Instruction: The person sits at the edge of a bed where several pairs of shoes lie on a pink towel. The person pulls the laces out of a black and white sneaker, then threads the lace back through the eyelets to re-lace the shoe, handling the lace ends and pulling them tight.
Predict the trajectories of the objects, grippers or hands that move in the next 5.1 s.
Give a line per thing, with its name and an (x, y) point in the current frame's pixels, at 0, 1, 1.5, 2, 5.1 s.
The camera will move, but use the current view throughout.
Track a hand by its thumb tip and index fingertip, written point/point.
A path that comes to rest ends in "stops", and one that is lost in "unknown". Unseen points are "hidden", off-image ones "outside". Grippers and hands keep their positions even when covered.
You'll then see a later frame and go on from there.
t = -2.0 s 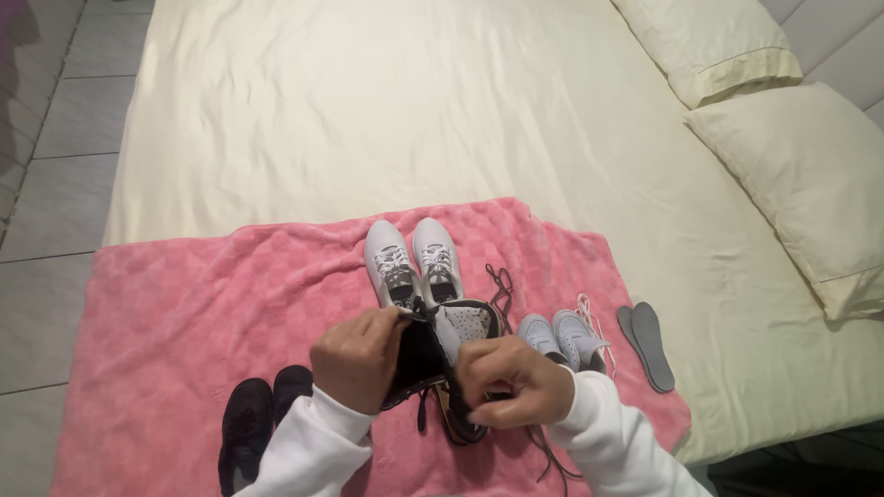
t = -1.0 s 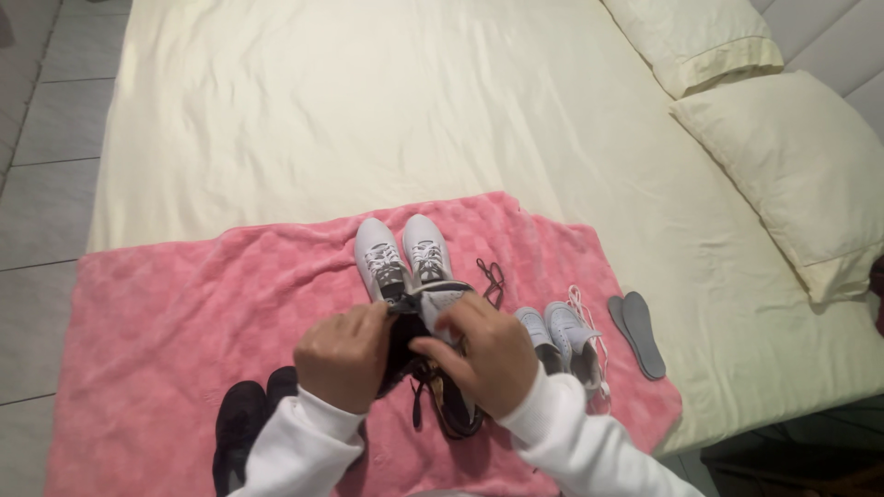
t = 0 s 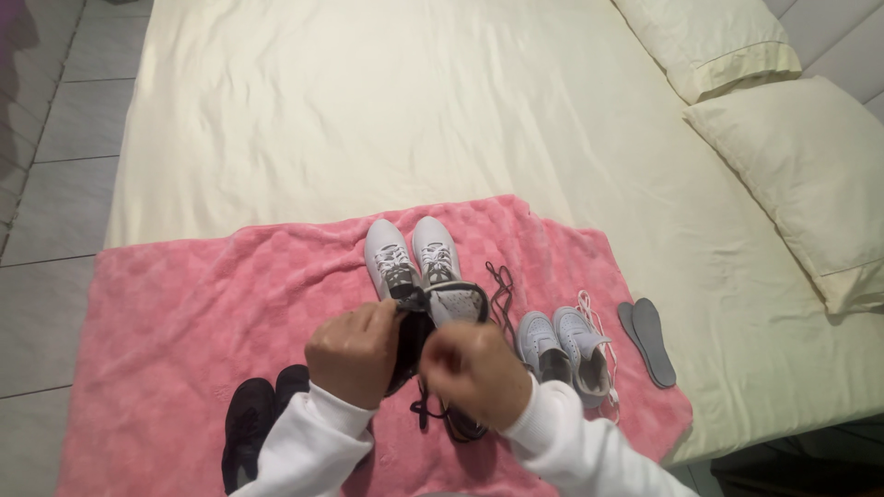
black and white sneaker: (425, 320) (414, 318) (419, 316) (426, 323) (404, 404)
black shoelace: (424, 398) (391, 430) (416, 410) (414, 416) (551, 473)
left hand: (395, 315)/(390, 304) (381, 303)/(371, 305) (385, 307)/(376, 302) (401, 313)/(390, 308) (389, 403)/(381, 404)
right hand: (429, 369)/(429, 362) (413, 449)/(421, 437) (444, 345)/(465, 342) (469, 323)/(470, 315) outside

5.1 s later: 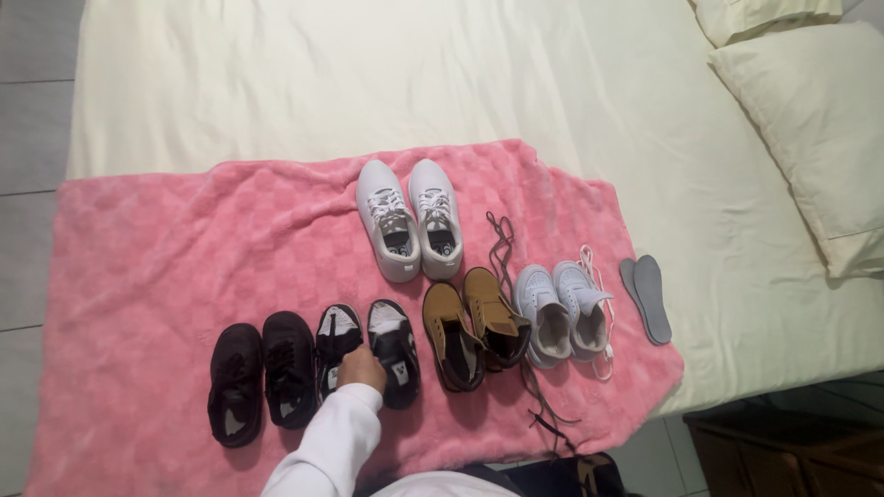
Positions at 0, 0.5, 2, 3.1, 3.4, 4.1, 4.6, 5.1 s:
black and white sneaker: (337, 345) (337, 345) (337, 345) (337, 345) (356, 317) (428, 297) (434, 301) (441, 311)
black shoelace: (550, 428) (477, 453) (449, 338) (438, 384) stops
black shoelace: (337, 344) (337, 344) (337, 344) (337, 344) (353, 312) (419, 303) (427, 305) (446, 306)
left hand: (380, 351)/(372, 351) (472, 398)/(489, 389) (414, 310)/(408, 281) (342, 364)/(336, 373) (339, 345)/(333, 335) (361, 324)/(366, 302) (383, 337)/(397, 292) (414, 372)/(443, 315)
right hand: outside (476, 411)/(484, 366) (418, 423)/(419, 408) (437, 416)/(437, 407) (437, 327)/(434, 313) (480, 297)/(481, 281) (489, 291)/(482, 294) (484, 302)/(495, 267)

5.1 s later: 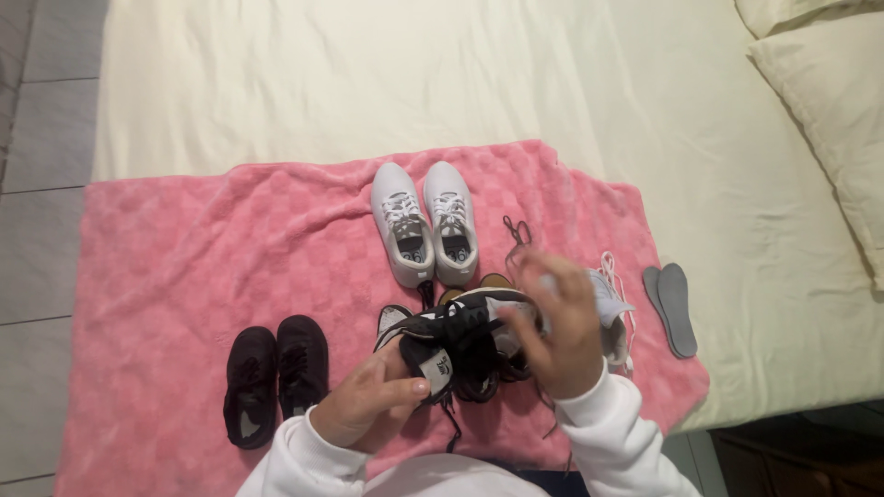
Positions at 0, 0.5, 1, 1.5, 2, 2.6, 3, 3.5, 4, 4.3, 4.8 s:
black and white sneaker: (453, 331) (447, 339) (446, 328) (399, 294) (412, 303) (407, 316) (421, 309) (422, 305) (430, 306) (425, 308) (411, 302)
black shoelace: (459, 323) (455, 325) (483, 320) (447, 316) (432, 307) (442, 257) (425, 307) (430, 314) (420, 315) (432, 378) (423, 408)
left hand: (425, 388)/(456, 326) (414, 381)/(447, 330) (422, 380)/(436, 321) (382, 363)/(391, 290) (427, 376)/(424, 313) (424, 388)/(416, 318) (420, 391)/(421, 312) (414, 389)/(418, 315) (433, 419)/(434, 323) (400, 403)/(411, 311) (360, 374)/(385, 303)
right hand: (499, 314)/(512, 278) (468, 351)/(468, 335) (537, 292)/(538, 284) (593, 270)/(597, 235) (447, 329)/(451, 320) (538, 258)/(536, 191) (434, 344)/(434, 319) (447, 351)/(449, 346) (451, 384)/(455, 374) (463, 449)/(466, 432) (477, 468)/(462, 458)

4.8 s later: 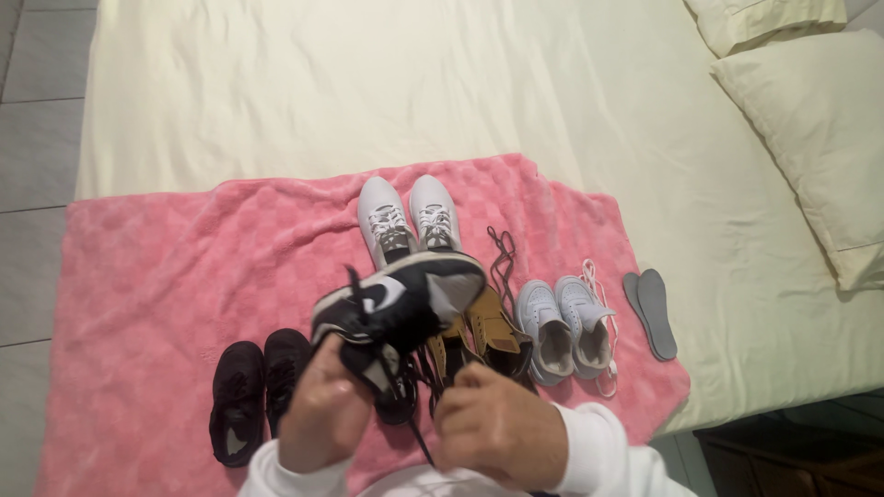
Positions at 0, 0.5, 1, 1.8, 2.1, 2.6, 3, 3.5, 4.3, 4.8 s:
black and white sneaker: (398, 309) (396, 307) (406, 313) (427, 324) (424, 327) (424, 337) (425, 329) (431, 332) (429, 331) (412, 319)
black shoelace: (412, 414) (414, 357) (402, 337) (415, 371) (423, 396) (432, 419) (423, 403) (428, 395) (448, 345) (436, 378)
left hand: (349, 384)/(373, 314) (352, 400)/(382, 313) (357, 403)/(394, 320) (369, 425)/(408, 342) (368, 435)/(411, 349) (367, 449)/(411, 356) (354, 427)/(401, 341) (347, 411)/(405, 341) (347, 389)/(396, 333) (371, 392)/(390, 320)
right hand: (466, 474)/(451, 465) (422, 386)/(437, 362) (406, 366)/(417, 359) (426, 403)/(440, 398) (438, 417)/(448, 414) (451, 450)/(460, 444) (441, 436)/(450, 433) (446, 413)/(445, 418) (505, 385)/(466, 357) (474, 415)/(480, 405)

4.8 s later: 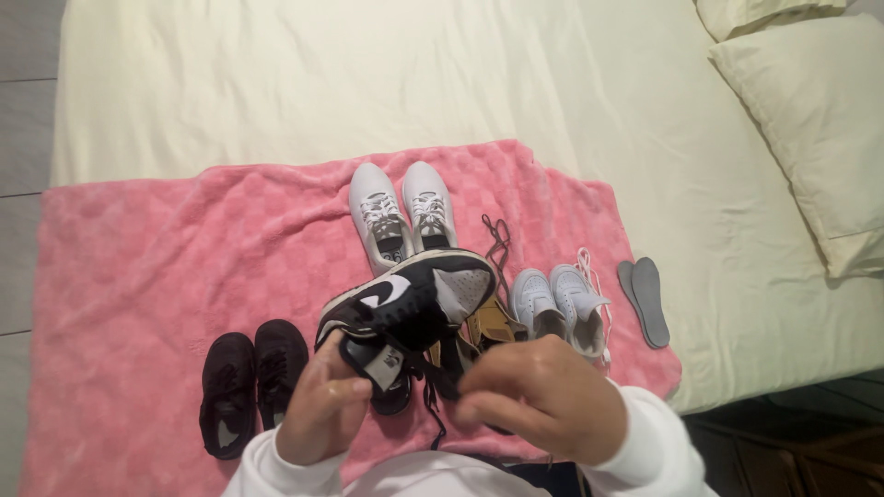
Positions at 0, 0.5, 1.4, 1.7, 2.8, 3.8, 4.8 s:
black and white sneaker: (406, 309) (410, 308) (392, 313) (385, 314) (416, 316) (436, 310) (422, 302)
black shoelace: (431, 370) (406, 344) (418, 354) (416, 356) (432, 361) (425, 332) (417, 317)
left hand: (365, 384)/(383, 311) (393, 409)/(396, 327) (397, 383)/(412, 371) (398, 388)/(411, 377) (388, 374)/(414, 341) (384, 369)/(397, 327) (393, 373)/(398, 317)
right hand: (469, 407)/(475, 396) (417, 368)/(430, 347) (445, 350)/(435, 343) (422, 367)/(429, 342) (466, 333)/(459, 345) (430, 378)/(437, 360) (465, 350)/(468, 345)

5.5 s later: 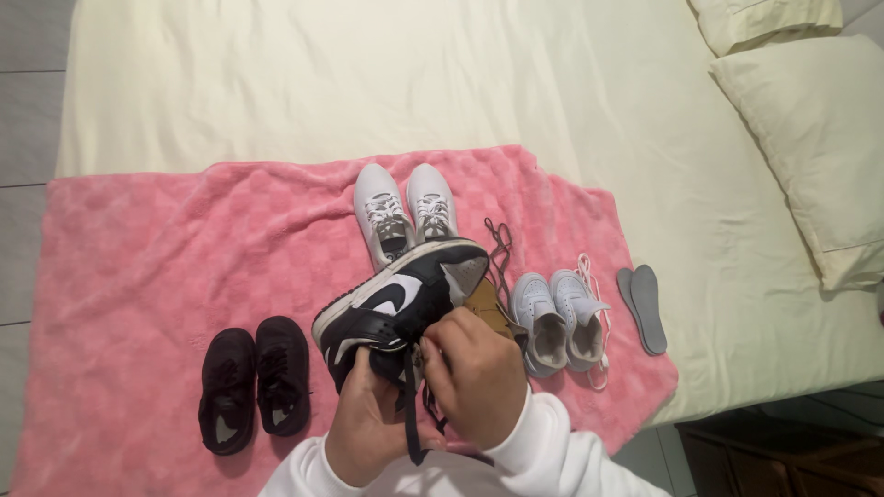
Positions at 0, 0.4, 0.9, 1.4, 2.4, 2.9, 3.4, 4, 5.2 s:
black and white sneaker: (398, 306) (401, 304) (410, 306) (414, 312) (422, 356) (444, 368) (418, 375) (424, 376) (398, 366)
black shoelace: (410, 387) (395, 373) (371, 375) (394, 335) (395, 344) (416, 335) (382, 348) (429, 315) (464, 291)
left hand: (438, 442)/(410, 345) (400, 422)/(406, 320) (358, 402)/(403, 318) (332, 350)/(389, 319) (396, 374)/(429, 346) (392, 355)/(433, 343) (388, 353)/(411, 360) (352, 348)/(396, 348) (306, 341)/(373, 341)
right hand: (428, 346)/(432, 341) (448, 316)/(435, 328) (427, 352)/(423, 351) (433, 368)/(426, 369) (429, 326)/(404, 298) (434, 309)/(414, 304) (414, 338)/(374, 331) (496, 241)/(470, 226) (634, 253)/(627, 204)

